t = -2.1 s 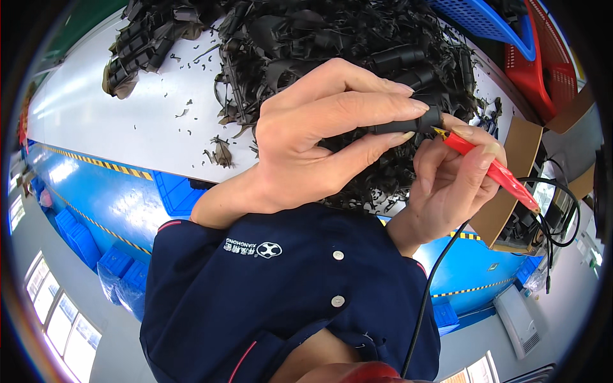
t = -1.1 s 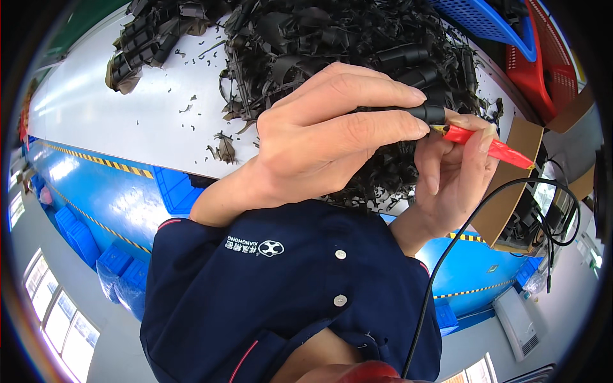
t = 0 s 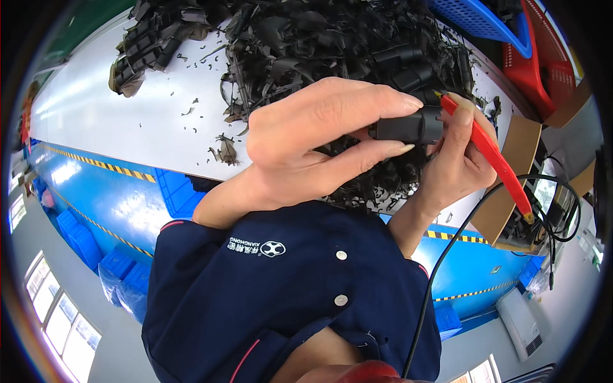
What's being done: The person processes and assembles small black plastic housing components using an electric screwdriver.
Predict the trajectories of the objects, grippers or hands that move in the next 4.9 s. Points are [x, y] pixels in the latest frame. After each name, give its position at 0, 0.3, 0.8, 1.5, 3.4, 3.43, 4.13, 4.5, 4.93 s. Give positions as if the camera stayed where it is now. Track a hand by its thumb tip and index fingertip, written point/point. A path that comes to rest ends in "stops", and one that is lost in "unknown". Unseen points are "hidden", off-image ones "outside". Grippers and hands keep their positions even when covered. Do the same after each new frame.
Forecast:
red-handled trimming knife: [489, 153] [473, 143] [466, 149] [496, 160] [480, 162] [479, 163] [470, 138] [438, 100] [498, 159]
black molded housing: [409, 127] [399, 120] [345, 39] hidden hidden hidden hidden hidden hidden
black molded housing: hidden hidden hidden hidden [401, 93] [402, 94] [391, 132] [332, 120] [368, 103]
left hand: [380, 143]/[391, 96] [381, 138]/[387, 91] [339, 50]/[347, 19] unknown
right hand: [467, 103]/[461, 93] [425, 90]/[432, 85] [427, 97]/[434, 95] [468, 106]/[469, 105] [464, 130]/[442, 103] [455, 127]/[442, 103] [437, 82]/[446, 84] [415, 75]/[423, 75] [486, 104]/[481, 93]

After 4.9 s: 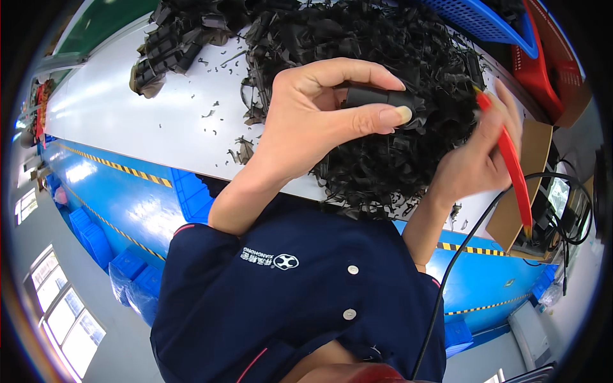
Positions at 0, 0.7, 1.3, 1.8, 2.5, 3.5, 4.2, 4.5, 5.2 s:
red-handled trimming knife: [510, 158] [485, 145] [490, 144] [479, 121] [489, 152] [487, 164] [491, 148] [488, 157] [494, 149]
black molded housing: [381, 104] [405, 110] [404, 110] [414, 124] [405, 116] [400, 124] [413, 119] [414, 142] [404, 65]
left hand: [394, 113]/[396, 85] [394, 130]/[410, 92] [401, 132]/[414, 89] [415, 135]/[415, 84] [398, 133]/[404, 88] [390, 141]/[407, 116] [394, 134]/[405, 113] [390, 149]/[406, 127] [391, 75]/[404, 46]
right hand: [495, 104]/[489, 93] [486, 136]/[453, 121] [481, 129]/[460, 116] [434, 87]/[440, 87] [493, 142]/[456, 126] [463, 121]/[452, 115] [484, 129]/[456, 126] [461, 107]/[460, 99] [460, 105]/[460, 102]

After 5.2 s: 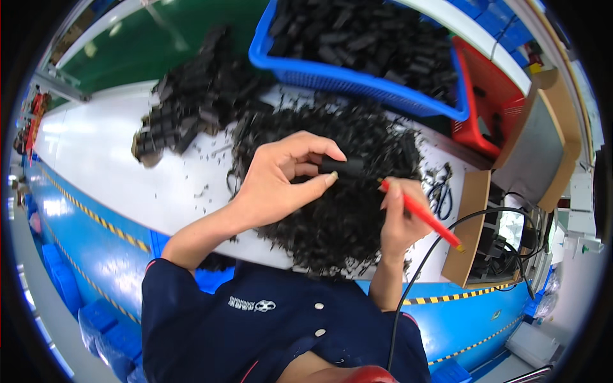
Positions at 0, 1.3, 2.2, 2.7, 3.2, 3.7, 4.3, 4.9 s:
red-handled trimming knife: [420, 212] [447, 210] [392, 191] [395, 201] [388, 225] [419, 217] [419, 183] [428, 203]
black molded housing: hidden hidden [343, 174] [341, 171] [342, 184] [347, 225] [326, 189] [334, 158]
left hand: [333, 176]/[342, 154] [343, 205]/[367, 171] [342, 189]/[344, 167] [341, 186]/[343, 161] [345, 192]/[344, 176] [359, 252]/[352, 212] [356, 218]/[351, 163] [350, 171]/[345, 140]
right hand: [390, 184]/[390, 183] [443, 185]/[429, 178] [378, 188]/[361, 186] [382, 191]/[370, 177] [361, 182]/[376, 173] [398, 170]/[403, 167] [387, 158]/[386, 160] [403, 175]/[403, 170]

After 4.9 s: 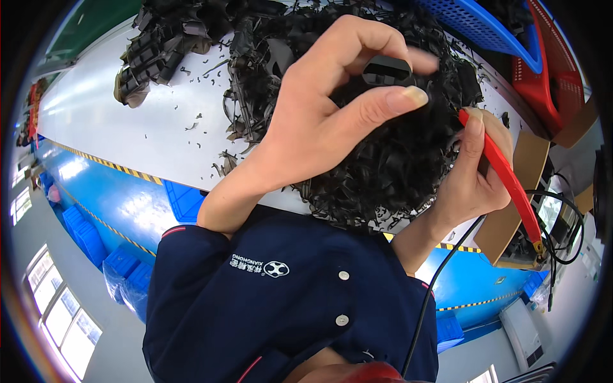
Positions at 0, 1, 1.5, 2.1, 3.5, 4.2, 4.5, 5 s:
red-handled trimming knife: [503, 172] [487, 162] [489, 157] [481, 164] [486, 170] [486, 148] [483, 148] [497, 156]
black molded housing: [387, 73] [411, 117] [417, 123] [414, 138] [406, 122] [406, 110] [409, 113] [413, 133]
left hand: [422, 101]/[404, 47] [402, 137]/[411, 93] [392, 134]/[408, 105] [386, 135]/[406, 132] [384, 135]/[402, 100] [383, 122]/[399, 110] [387, 124]/[400, 118] [392, 140]/[403, 111]
right hand: [477, 120]/[475, 113] [494, 158]/[456, 138] [497, 149]/[460, 130] [436, 113]/[442, 110] [488, 150]/[455, 122] [491, 136]/[451, 126] [483, 134]/[450, 121] [463, 107]/[463, 104]

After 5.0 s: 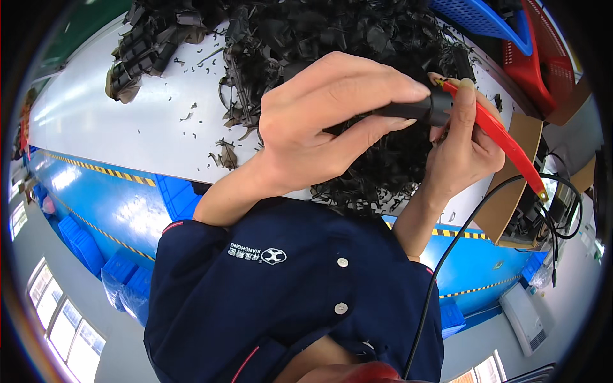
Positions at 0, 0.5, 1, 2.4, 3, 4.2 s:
red-handled trimming knife: [494, 131] [500, 155] [489, 141] [519, 155] [498, 140] [490, 166]
black molded housing: [415, 107] [429, 112] [422, 99] hidden hidden hidden
black molded housing: hidden hidden hidden [421, 37] [451, 80] [419, 94]
left hand: [394, 117]/[406, 85] [395, 132]/[405, 75] [395, 113]/[413, 76] [430, 54]/[426, 30] [394, 130]/[408, 152] [408, 109]/[410, 74]
right hand: [459, 85]/[458, 83] [457, 101]/[455, 97] [442, 115]/[438, 107] [522, 124]/[508, 103] [477, 133]/[449, 127] [455, 122]/[460, 103]

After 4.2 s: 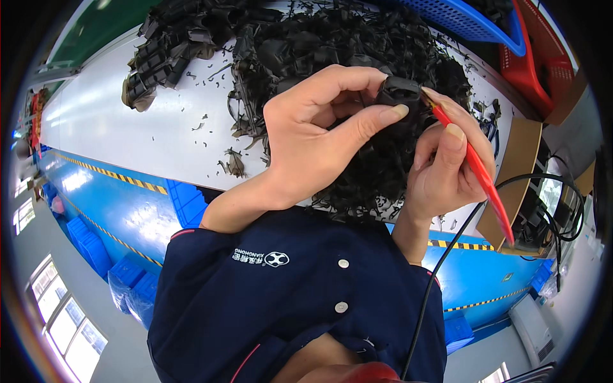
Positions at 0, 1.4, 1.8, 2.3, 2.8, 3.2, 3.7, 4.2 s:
red-handled trimming knife: [473, 161] [513, 157] [463, 132] [462, 134] [459, 132] [498, 140] [461, 139] [461, 139]
black molded housing: [399, 99] [362, 91] [371, 97] [372, 99] [379, 120] [363, 106] [374, 116] [378, 117]
left hand: [390, 113]/[389, 80] [366, 100]/[361, 64] [369, 104]/[371, 72] [371, 101]/[371, 76] [375, 131]/[381, 101] [363, 124]/[367, 82] [371, 136]/[373, 91] [366, 134]/[369, 93]
right hand: [436, 121]/[439, 103] [507, 117]/[484, 99] [467, 126]/[426, 114] [457, 118]/[427, 102] [409, 86]/[416, 83] [488, 112]/[463, 95] [461, 129]/[424, 124] [458, 125]/[421, 119]

